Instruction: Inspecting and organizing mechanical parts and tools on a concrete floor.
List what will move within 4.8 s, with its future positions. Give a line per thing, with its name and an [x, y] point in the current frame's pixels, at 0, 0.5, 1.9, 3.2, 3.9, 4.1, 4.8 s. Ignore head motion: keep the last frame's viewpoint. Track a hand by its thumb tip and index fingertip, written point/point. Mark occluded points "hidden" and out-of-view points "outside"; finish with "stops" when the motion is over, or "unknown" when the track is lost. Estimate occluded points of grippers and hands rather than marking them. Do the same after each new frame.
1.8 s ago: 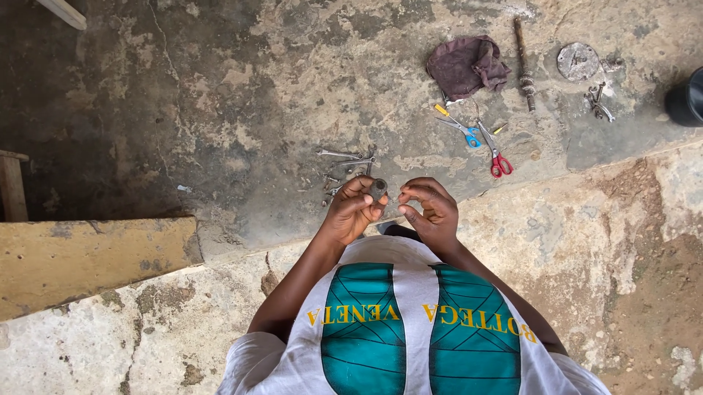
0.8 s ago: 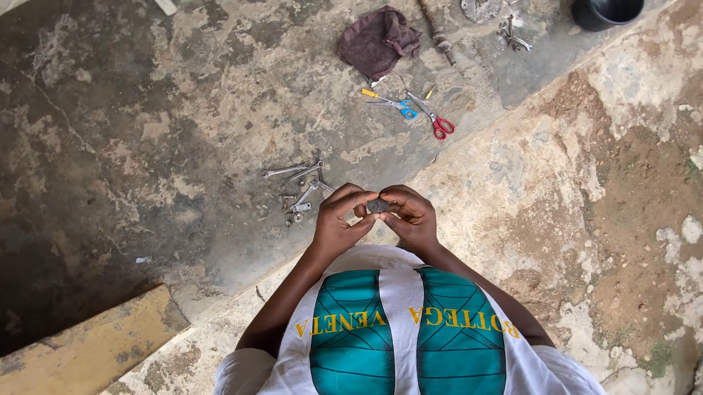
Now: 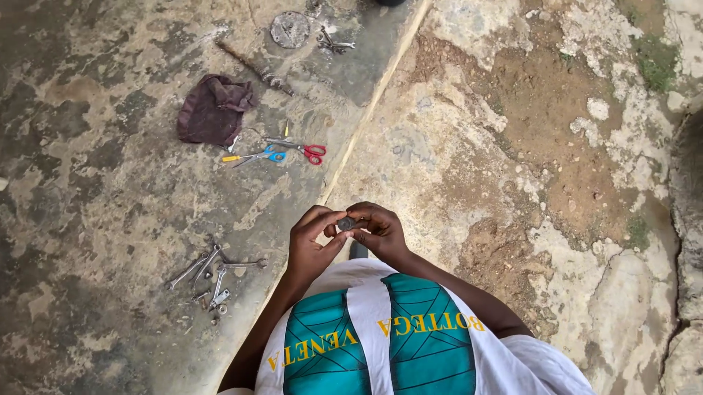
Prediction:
dark cylindrical metal part: [347, 224] [426, 203] [460, 43] outside outside outside outside
left hand: [349, 233]/[345, 213] [430, 212]/[435, 191] [463, 41]/[475, 20] outside outside outside outside
right hand: [352, 232]/[351, 216] [426, 213]/[429, 200] [456, 58]/[463, 47] outside outside outside outside

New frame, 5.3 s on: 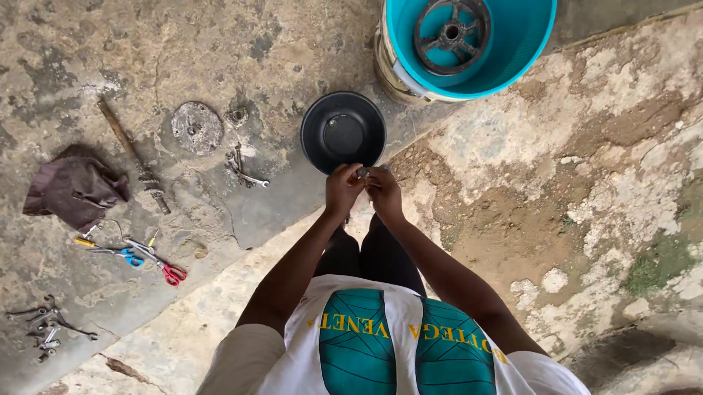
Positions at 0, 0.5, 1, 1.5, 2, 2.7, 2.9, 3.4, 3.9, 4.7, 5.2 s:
dark cylindrical metal part: [361, 173] [350, 129] [352, 128] [350, 122] stops
left hand: [365, 179]/[361, 164] [346, 131]/[344, 121] [353, 130]/[349, 119] [364, 157]/[357, 143] [374, 188]/[366, 167] [374, 213]/[359, 190] [355, 248]/[342, 228] [281, 357]/[264, 343] outside outside [185, 340]/[173, 324]
right hand: [368, 185]/[366, 171] [355, 136]/[354, 117] [355, 136]/[352, 115] [367, 154]/[361, 134] [382, 184]/[368, 161] [377, 217]/[359, 197] [358, 261]/[338, 242] [289, 354]/[262, 346] outside [198, 390]/[176, 394] [201, 325]/[179, 319]

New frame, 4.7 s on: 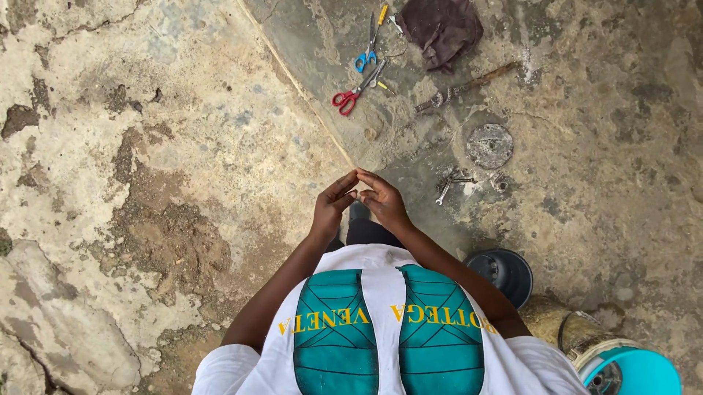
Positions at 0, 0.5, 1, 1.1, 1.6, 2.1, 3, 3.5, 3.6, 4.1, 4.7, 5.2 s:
small silver wrench: [444, 192] [444, 192] [444, 192] [444, 192] [455, 190] [443, 193] [436, 157] [432, 150] [431, 150] [428, 153] [435, 155] [429, 154]
dark open-ended wrench: [462, 180] [462, 180] [462, 180] [462, 180] [462, 180] [462, 180] [462, 180] [469, 180] [468, 180] [468, 181] [475, 166] [461, 153]
left hand: [354, 195]/[353, 173] [417, 188]/[423, 171] [441, 192]/[452, 181] [444, 194]/[452, 183] [445, 192]/[448, 185] [441, 191]/[443, 191] [444, 151]/[448, 156] [440, 143]/[445, 147] [439, 144]/[444, 147] [436, 147]/[441, 150] [443, 147]/[450, 151] [436, 146]/[445, 150]
right hand: [363, 197]/[359, 175] [419, 196]/[426, 176] [444, 193]/[458, 180] [446, 194]/[456, 184] [456, 194]/[463, 191] [449, 191]/[451, 188] [445, 183]/[447, 180] [453, 184]/[454, 185] [455, 181]/[456, 186] [457, 184]/[459, 188] [464, 174]/[466, 175] [452, 171]/[453, 169]

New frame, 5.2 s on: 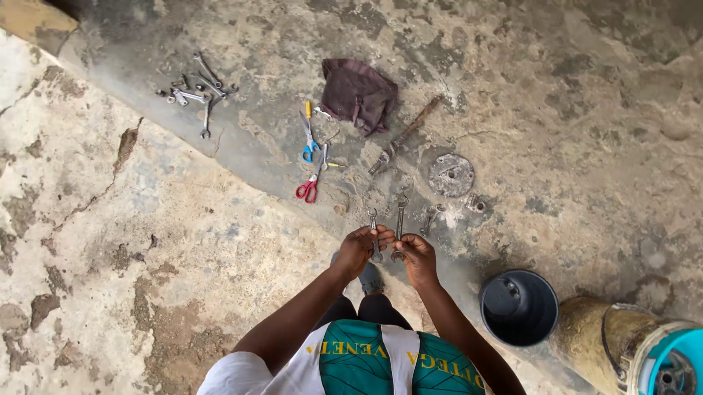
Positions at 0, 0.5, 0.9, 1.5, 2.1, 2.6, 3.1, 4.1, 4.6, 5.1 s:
small silver wrench: [375, 235] [329, 268] [298, 300] [239, 306] [149, 325] [113, 323] [40, 269] [1, 155] outside [40, 89]
dark open-ended wrench: [400, 225] [356, 236] [318, 260] [262, 263] [179, 282] [144, 282] [68, 237] [31, 133] outside [48, 75]
left hand: [374, 230]/[384, 229] [325, 266]/[335, 256] [292, 299]/[300, 287] [233, 306]/[240, 293] [141, 325]/[150, 310] [104, 323]/[113, 309] [33, 269]/[45, 255] outside/[9, 143] outside [45, 92]/[57, 87]
right hand: [399, 244]/[400, 242] [357, 262]/[356, 257] [324, 286]/[323, 281] [264, 288]/[264, 282] [175, 305]/[175, 300] [140, 300]/[140, 296] [63, 248]/[67, 245] [28, 144]/[33, 142] outside [52, 92]/[58, 91]

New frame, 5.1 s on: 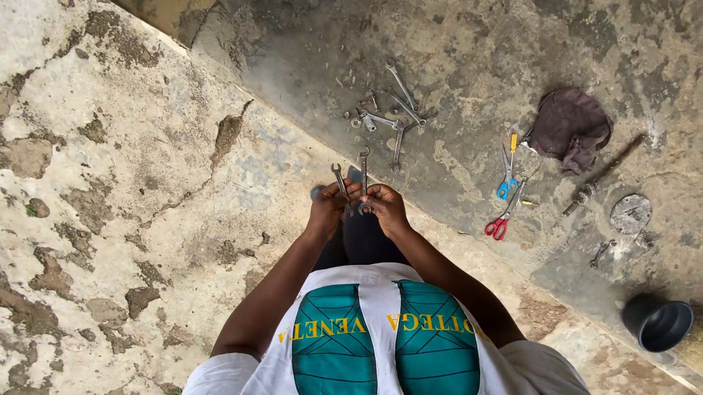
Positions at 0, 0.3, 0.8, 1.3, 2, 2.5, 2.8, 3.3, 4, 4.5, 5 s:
small silver wrench: [343, 190] [357, 167] [366, 142] [370, 124] [366, 118] [369, 116] stops
dark open-ended wrench: [364, 179] [380, 153] [384, 125] [380, 116] stops
left hand: [347, 192]/[351, 181] [361, 176]/[365, 162] [369, 147]/[369, 138] [374, 132]/[375, 129] [366, 132]/[365, 116] [365, 132]/[366, 122] [367, 149]/[368, 145] [356, 163]/[358, 161] [380, 164]/[384, 162] [391, 157]/[394, 158] [392, 144]/[395, 145]
right hand: [365, 198]/[368, 195] [378, 175]/[381, 173] [382, 147]/[383, 145] [377, 136]/[377, 134] [380, 144]/[379, 137] [372, 147]/[374, 141] [373, 151]/[375, 148] [372, 164]/[371, 162] [402, 169]/[402, 163] [412, 172]/[413, 165] [407, 162]/[406, 156]

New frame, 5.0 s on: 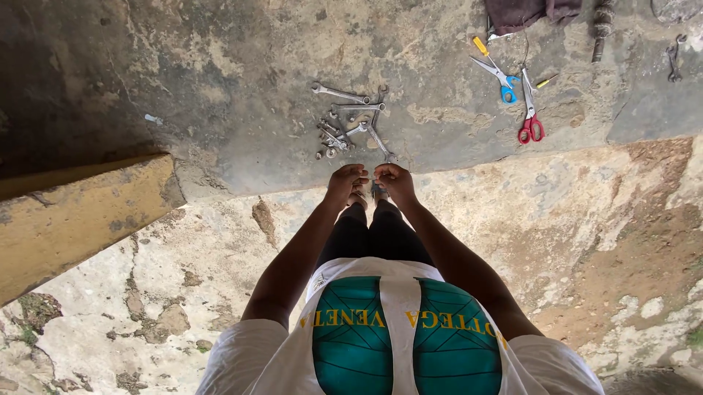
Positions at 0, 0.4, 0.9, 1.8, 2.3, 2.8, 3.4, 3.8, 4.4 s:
small dark metal fitting: hidden hidden hidden [382, 137] [416, 199] [431, 246] [426, 257] [435, 251] [518, 297]
left hand: [358, 170]/[363, 166] [345, 148]/[347, 142] [341, 125]/[341, 124] [374, 155]/[374, 132] [395, 233]/[403, 204] [400, 240]/[410, 225] [422, 269]/[432, 251] [424, 254]/[433, 237] [506, 289]/[515, 278]
right hand: [380, 177]/[376, 172] [374, 146]/[372, 142] [362, 135]/[358, 119] [384, 154]/[389, 135] [422, 204]/[428, 199] [440, 257]/[447, 252] [432, 261]/[442, 255] [437, 269]/[452, 258] [516, 315]/[533, 306]

